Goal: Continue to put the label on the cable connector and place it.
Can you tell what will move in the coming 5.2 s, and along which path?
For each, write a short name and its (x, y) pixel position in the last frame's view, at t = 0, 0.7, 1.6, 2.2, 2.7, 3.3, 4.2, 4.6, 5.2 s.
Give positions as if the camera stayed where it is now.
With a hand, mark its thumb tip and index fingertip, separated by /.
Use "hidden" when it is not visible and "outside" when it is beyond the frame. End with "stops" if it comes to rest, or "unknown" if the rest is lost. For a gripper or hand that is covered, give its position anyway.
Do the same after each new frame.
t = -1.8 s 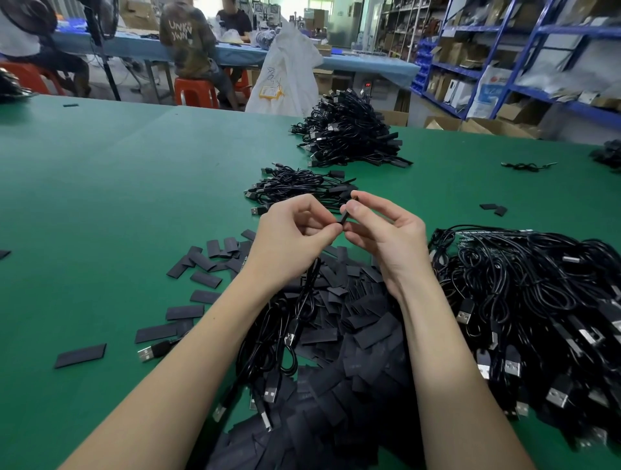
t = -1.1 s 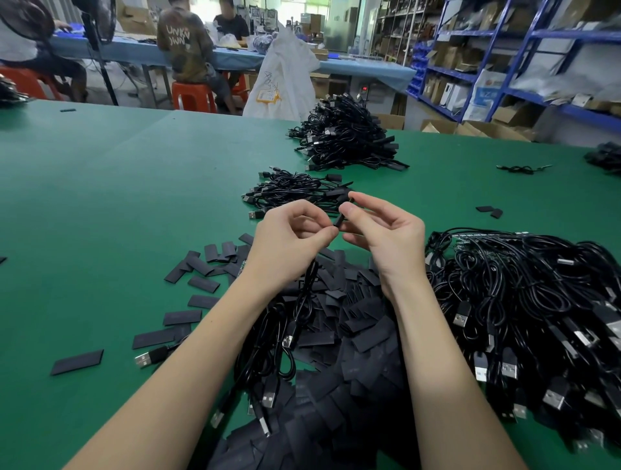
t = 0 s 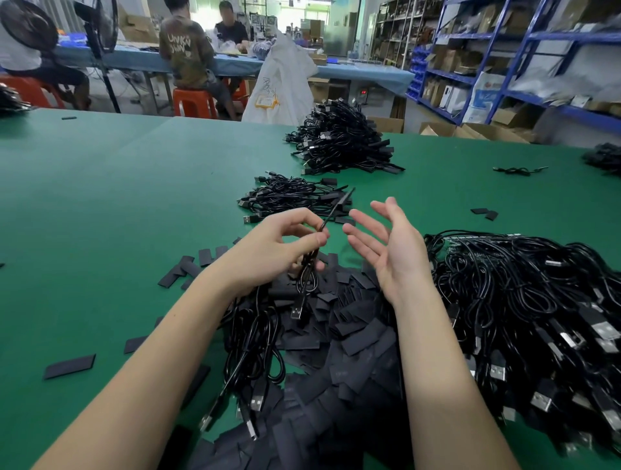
black USB cable: (309, 269) (306, 199) hidden hidden hidden hidden hidden hidden hidden
circuit board strip with black USB cables: (252, 341) (252, 341) (247, 347) (255, 325) (257, 318) (258, 319) stops
left hand: (327, 235)/(324, 239) (304, 185)/(315, 175) (279, 250)/(290, 257) (293, 226)/(291, 242) (291, 243)/(302, 244) (287, 241)/(298, 243) (284, 221)/(279, 227) (312, 253)/(305, 253) (294, 264)/(295, 256)
right hand: (387, 197)/(368, 203) (380, 206)/(358, 213) (284, 259)/(285, 258) (287, 249)/(292, 234) (294, 245)/(295, 239) (293, 238)/(295, 235) (315, 225)/(306, 225) (337, 256)/(318, 254) (310, 297)/(296, 285)

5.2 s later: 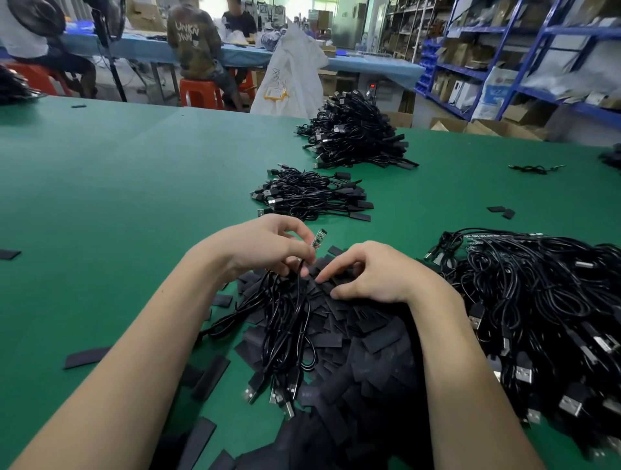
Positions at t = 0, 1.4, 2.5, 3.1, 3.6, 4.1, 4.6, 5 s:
black USB cable: (293, 320) (294, 317) (296, 314) (296, 312) (297, 310) (299, 305) (303, 293) (304, 294)
black sleeve label: hidden (331, 242) (355, 220) (353, 223) (354, 221) (354, 222) (364, 209) (362, 208)
left hand: (313, 259)/(314, 250) (318, 250)/(319, 244) (334, 246)/(336, 240) (335, 243)/(334, 238) (335, 242)/(334, 238) (336, 233)/(334, 230) (343, 226)/(338, 220) (345, 221)/(343, 221)
right hand: (328, 292)/(314, 280) (323, 257)/(331, 241) (357, 223)/(353, 210) (353, 225)/(352, 210) (356, 221)/(355, 208) (357, 223)/(356, 210) (367, 211)/(367, 200) (365, 209)/(362, 199)

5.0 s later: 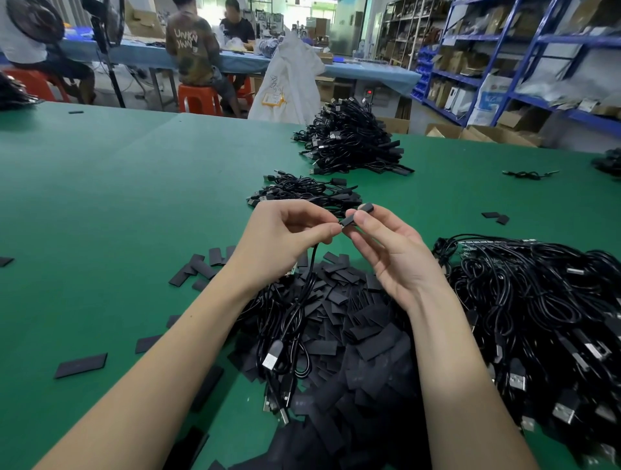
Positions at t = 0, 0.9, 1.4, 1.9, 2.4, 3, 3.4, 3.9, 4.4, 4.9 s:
circuit board strip with black USB cables: (271, 325) (271, 325) (271, 325) (271, 325) (271, 325) (271, 325) (271, 325) (271, 325) (273, 327) (277, 307)
black USB cable: (299, 300) (300, 299) (302, 297) (303, 296) (314, 282) (311, 210) (312, 204) hidden hidden hidden
black sleeve label: (356, 215) (357, 216) (353, 210) (350, 211) (380, 209) (349, 191) hidden hidden hidden hidden
left hand: (340, 228)/(337, 227) (339, 232)/(337, 224) (339, 229)/(336, 223) (339, 227)/(335, 221) (346, 264)/(343, 262) (330, 199)/(336, 199) (328, 183)/(323, 169) (290, 228)/(297, 231) (292, 227)/(284, 224) (308, 226)/(306, 224)
right hand: (360, 216)/(357, 206) (354, 221)/(355, 210) (356, 207)/(358, 186) (351, 210)/(354, 191) (379, 208)/(387, 191) (394, 216)/(394, 208) (389, 219)/(385, 213) (342, 227)/(336, 228) (294, 245)/(285, 243) (306, 236)/(315, 227)

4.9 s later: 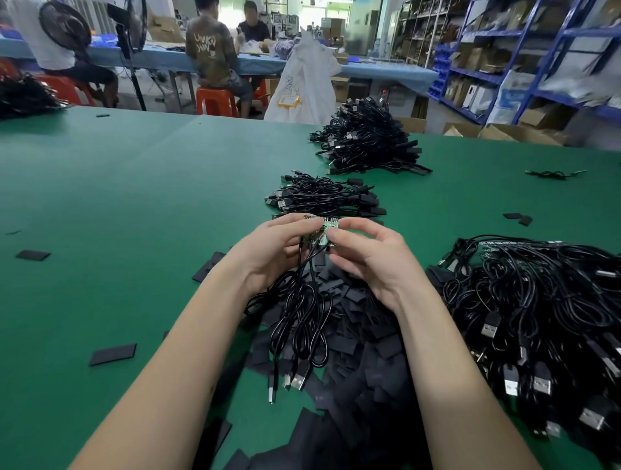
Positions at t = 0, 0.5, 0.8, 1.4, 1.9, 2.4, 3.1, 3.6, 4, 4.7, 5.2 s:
circuit board strip with black USB cables: (299, 302) (305, 307) (305, 309) (300, 310) (293, 311) (294, 328) stops
black USB cable: hidden hidden hidden (282, 290) (299, 291) (296, 303) (268, 308) (270, 301) (278, 297) (279, 296) (283, 290)
black sleeve label: hidden hidden hidden hidden hidden hidden hidden (332, 251) (333, 240) (360, 219) (374, 214)
left hand: (327, 224)/(325, 223) (330, 230)/(335, 232) (327, 230)/(331, 232) (296, 233)/(290, 235) (302, 235)/(298, 232) (315, 212)/(302, 210) (314, 243)/(311, 231) (313, 251)/(317, 232) (326, 246)/(329, 225) (329, 245)/(329, 225) (342, 244)/(339, 223)
right hand: (325, 234)/(334, 226) (328, 239)/(328, 231) (328, 237)/(327, 230) (344, 233)/(343, 225) (304, 243)/(305, 226) (332, 219)/(340, 213) (317, 284)/(320, 277) (337, 258)/(331, 250) (324, 257)/(327, 233) (348, 228)/(348, 218) (370, 211)/(368, 210)

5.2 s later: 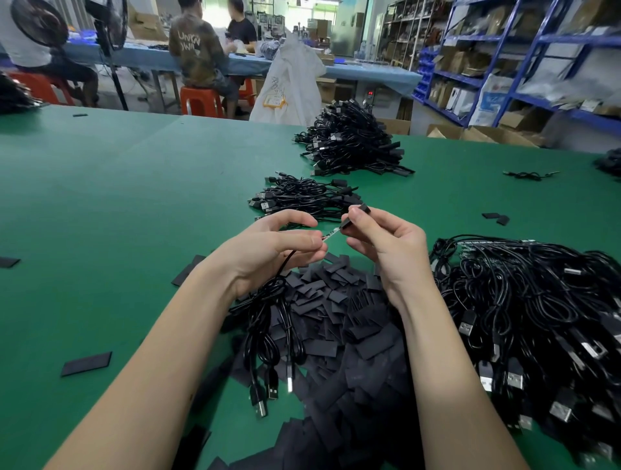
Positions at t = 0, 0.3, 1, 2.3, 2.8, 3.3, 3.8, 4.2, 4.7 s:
black USB cable: (264, 294) (264, 294) (265, 293) (274, 285) (279, 277) (286, 276) (287, 274) (287, 273) (290, 269)
left hand: (322, 246)/(320, 225) (322, 247)/(320, 225) (323, 245)/(316, 223) (323, 232)/(309, 220) (326, 233)/(318, 223) (330, 229)/(327, 228) stops

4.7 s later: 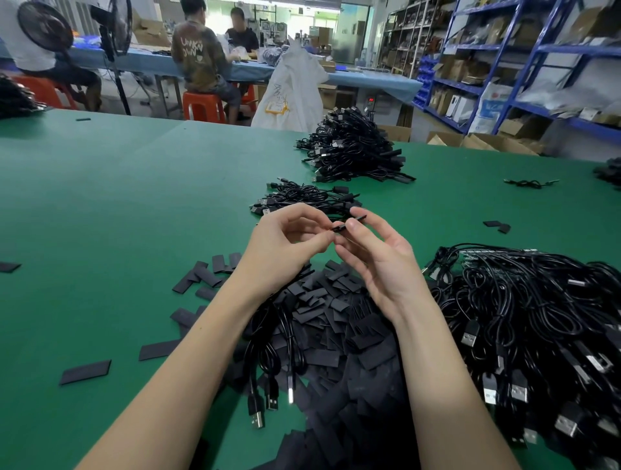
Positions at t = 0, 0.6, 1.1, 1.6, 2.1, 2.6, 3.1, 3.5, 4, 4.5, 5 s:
circuit board strip with black USB cables: (271, 343) (271, 343) (271, 343) (271, 343) (271, 343) (271, 343) (259, 333) (278, 308) (288, 315) (284, 319) (282, 331)
black USB cable: (292, 277) (297, 277) (321, 262) (305, 197) (313, 197) hidden hidden hidden hidden hidden hidden
black sleeve label: (350, 223) (349, 222) (373, 221) hidden hidden hidden hidden hidden hidden hidden hidden
left hand: (332, 237)/(330, 230) (332, 234)/(329, 232) (335, 249)/(333, 252) (324, 181)/(328, 181) (316, 199)/(317, 191) (277, 210)/(282, 214) (276, 218)/(277, 222) (301, 224)/(299, 226) (315, 227)/(318, 232) (317, 233)/(320, 238) (287, 238)/(273, 245)
right hand: (347, 223)/(348, 210) (343, 219)/(348, 204) (369, 220)/(378, 209) (384, 226)/(384, 222) (379, 227)/(375, 223) (299, 261)/(285, 258) (281, 263)/(272, 253) (318, 228)/(317, 219) (309, 237)/(310, 236) (315, 240)/(313, 238) (334, 233)/(338, 238)

